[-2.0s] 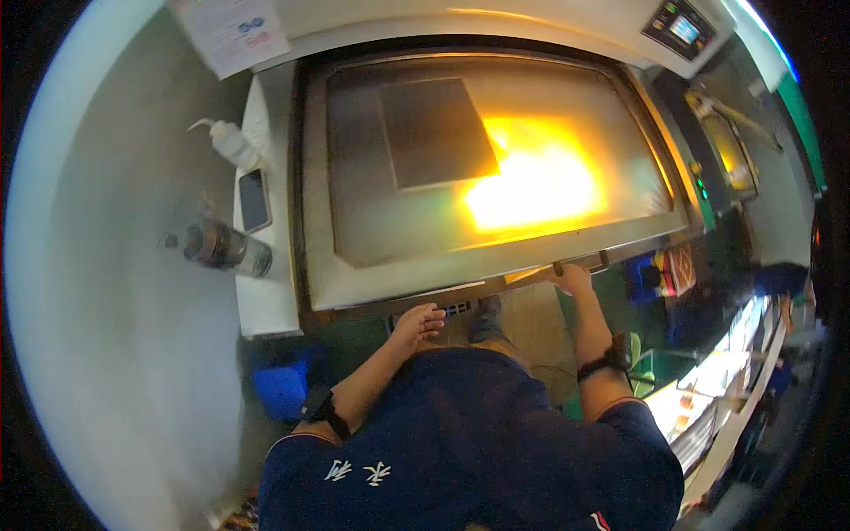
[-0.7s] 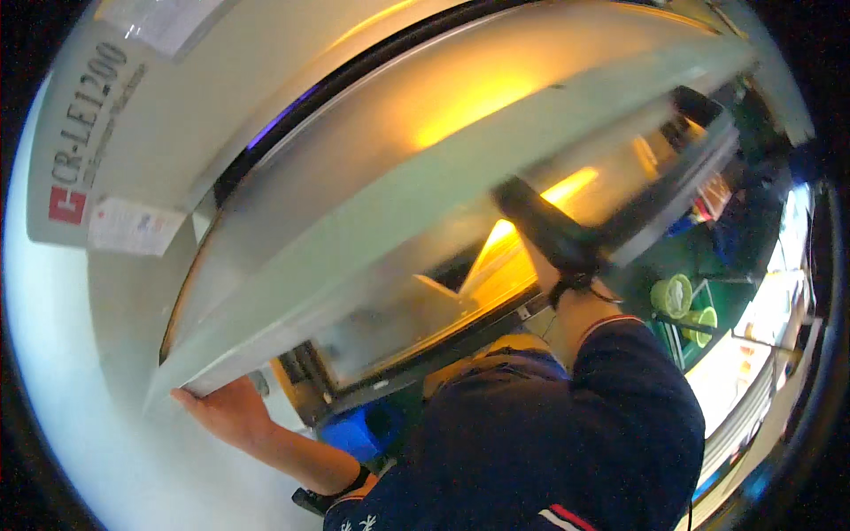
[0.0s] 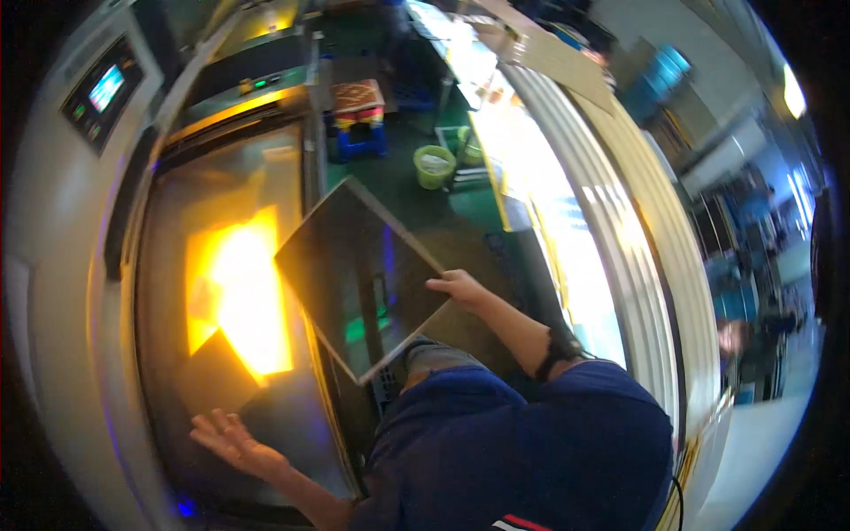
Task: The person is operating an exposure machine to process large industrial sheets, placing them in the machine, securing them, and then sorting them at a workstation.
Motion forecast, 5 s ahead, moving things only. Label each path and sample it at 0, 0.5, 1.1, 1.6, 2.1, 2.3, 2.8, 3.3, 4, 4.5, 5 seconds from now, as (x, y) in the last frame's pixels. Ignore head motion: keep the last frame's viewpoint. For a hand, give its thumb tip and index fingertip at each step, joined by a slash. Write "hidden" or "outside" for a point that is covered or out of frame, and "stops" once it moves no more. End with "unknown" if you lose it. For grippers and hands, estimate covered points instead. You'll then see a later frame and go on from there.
dark rectangular panel: (361, 276) (641, 300) hidden hidden hidden hidden hidden hidden hidden hidden hidden
beige patterned sheet: hidden (567, 69) (567, 69) (567, 69) (565, 62) (565, 59) (511, 82) (374, 114) (297, 170) hidden hidden
beige patterned sheet: hidden hidden hidden hidden hidden hidden hidden (310, 196) (303, 296) (262, 293) (262, 293)
transparent exposure frame lid with black handle: (130, 265) (130, 265) (130, 265) (130, 265) (130, 265) (130, 265) (130, 265) (130, 265) (130, 265) (130, 265) (252, 196)
left hand: (224, 432)/(197, 429) (336, 363)/(317, 349) (366, 294)/(350, 287) (410, 193)/(402, 187) (479, 74)/(479, 78) (503, 57)/(511, 68) (461, 79)/(460, 80) (356, 198)/(349, 201) (346, 280)/(322, 283) (270, 242)/(250, 252) (361, 234)/(380, 210)
right hand: (428, 285)/(431, 288) (607, 321)/(592, 320) (517, 106)/(523, 84) (534, 94)/(546, 74) (551, 93)/(551, 72) (551, 85)/(549, 74) (516, 163)/(512, 165) (432, 108)/(431, 113) (347, 170)/(324, 157) unknown

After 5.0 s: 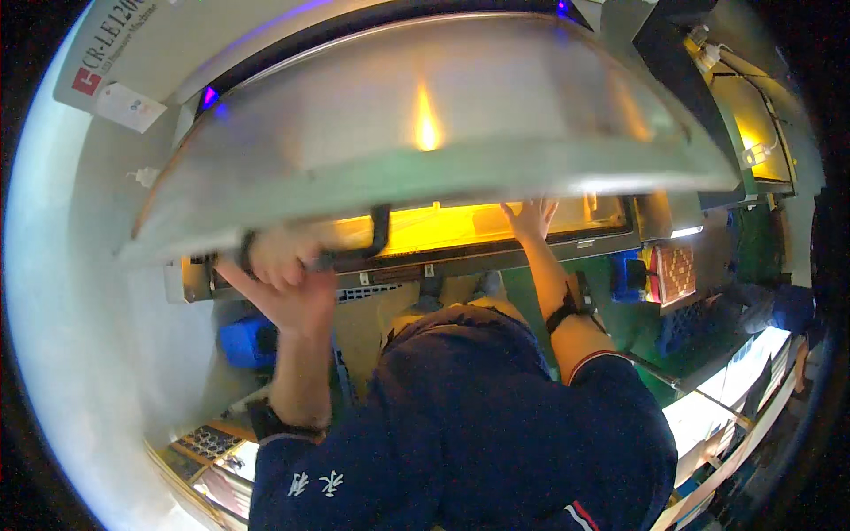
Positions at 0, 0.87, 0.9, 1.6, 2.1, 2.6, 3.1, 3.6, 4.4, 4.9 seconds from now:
yellow squeegee with blue edge: hidden hidden hidden hidden hidden hidden hidden (419, 327) (346, 86) (383, 252)
transparent exposure frame lid with black handle: (418, 113) (421, 138) (420, 138) (419, 135) (412, 143) (411, 154) stops
left hand: (215, 266)/(267, 285) (345, 309)/(377, 304) (345, 309)/(378, 304) (344, 299)/(359, 293) (348, 306)/(360, 300) (358, 308)/(367, 304) (359, 333)/(357, 327) (363, 354)/(359, 321) (310, 110)/(323, 85) (341, 268)/(357, 244)
right hand: (504, 208)/(521, 184) (503, 195)/(514, 170) (503, 194)/(513, 169) outside outside (575, 243)/(571, 253) (458, 271)/(459, 257) (491, 348)/(484, 332) (395, 83)/(377, 69) (445, 257)/(429, 238)

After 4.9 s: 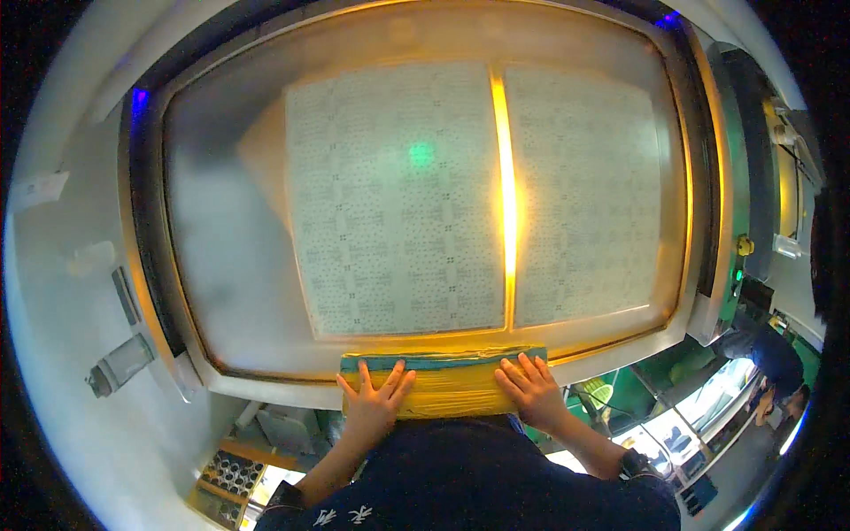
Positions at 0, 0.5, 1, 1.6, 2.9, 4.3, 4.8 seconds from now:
yellow squeegee with blue edge: (445, 382) (447, 80) (531, 355) (576, 80) (554, 333) (521, 295) (474, 293)
left hand: (393, 396)/(409, 369) (389, 107)/(411, 65) (507, 400)/(528, 361) (560, 95)/(579, 64) (538, 381)/(553, 345) (501, 369)/(522, 331) (455, 356)/(472, 329)
right hand: (515, 389)/(499, 369) (535, 95)/(510, 62) (608, 367)/(600, 349) (653, 118)/(644, 82) (646, 351)/(653, 326) (599, 336)/(596, 318) (585, 394)/(583, 385)

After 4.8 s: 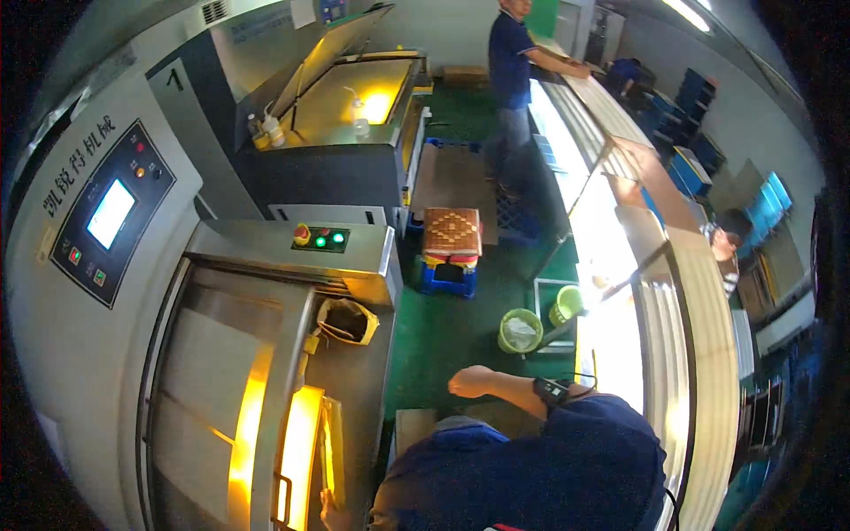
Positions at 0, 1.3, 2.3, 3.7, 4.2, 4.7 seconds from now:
beige patterned sheet: hidden (202, 425) (251, 445) (636, 407) (641, 407) (651, 394)
transparent exposure frame lid with black handle: hidden (235, 463) outside (165, 461) stops
left hand: (340, 503)/(323, 486) outside/(295, 524) unknown
right hand: (452, 394)/(450, 392) (536, 469)/(539, 466) (278, 425)/(275, 387) (603, 451)/(591, 455) (622, 435)/(608, 432) (516, 506)/(517, 499)

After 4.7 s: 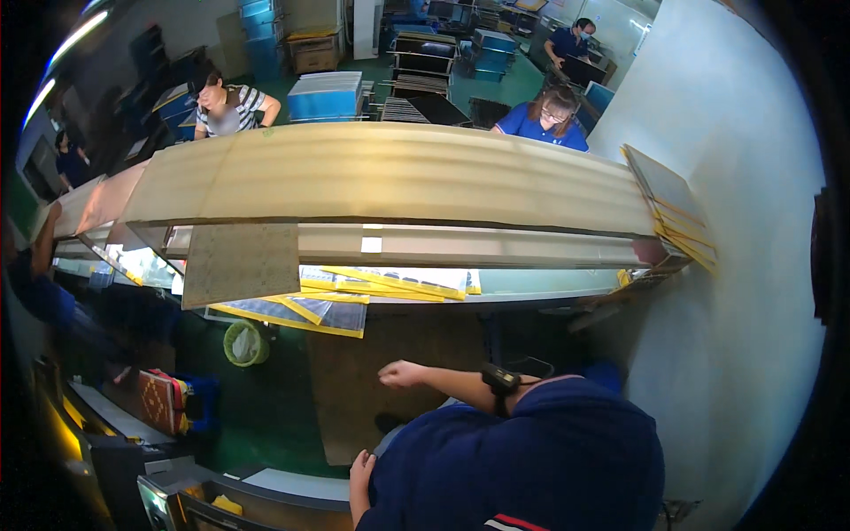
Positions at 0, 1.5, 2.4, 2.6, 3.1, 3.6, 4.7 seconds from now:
dark rectangular panel: hidden (562, 164) (532, 218) (474, 255) outside outside outside
left hand: (374, 457)/(364, 450) (425, 449)/(419, 447) (417, 326)/(417, 318) (381, 359)/(415, 331) outside outside outside
right hand: (380, 381)/(377, 377) (498, 313)/(486, 305) (547, 298)/(519, 287) (543, 306)/(516, 301) (435, 427)/(413, 428) outside (405, 505)/(390, 509)

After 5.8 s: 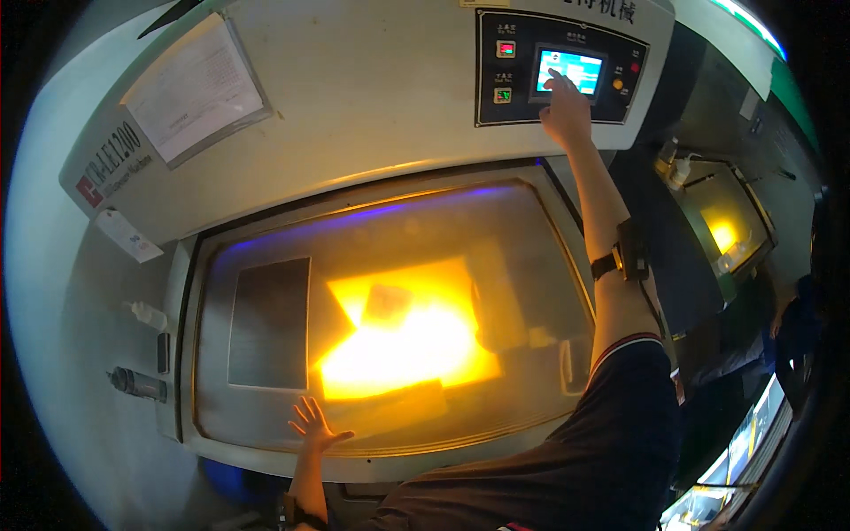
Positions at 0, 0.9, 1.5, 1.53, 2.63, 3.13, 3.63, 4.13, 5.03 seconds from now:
yellow squeegee with blue edge: hidden hidden hidden hidden (292, 451) (268, 328) (280, 239) (279, 418) (309, 249)
left hand: (355, 437)/(309, 399) (356, 434)/(311, 396) (352, 431)/(313, 393) (349, 430)/(312, 391) (251, 451)/(258, 432) (227, 330)/(242, 318) (243, 249)/(251, 232) (241, 421)/(251, 397) (267, 253)/(276, 244)
right hand: (550, 107)/(549, 75) (516, 483)/(512, 486) (438, 450)/(440, 445) (435, 451)/(438, 446) (343, 461)/(328, 445) (301, 340)/(297, 317) (325, 230)/(307, 220) (337, 422)/(319, 407) (360, 252)/(340, 229)

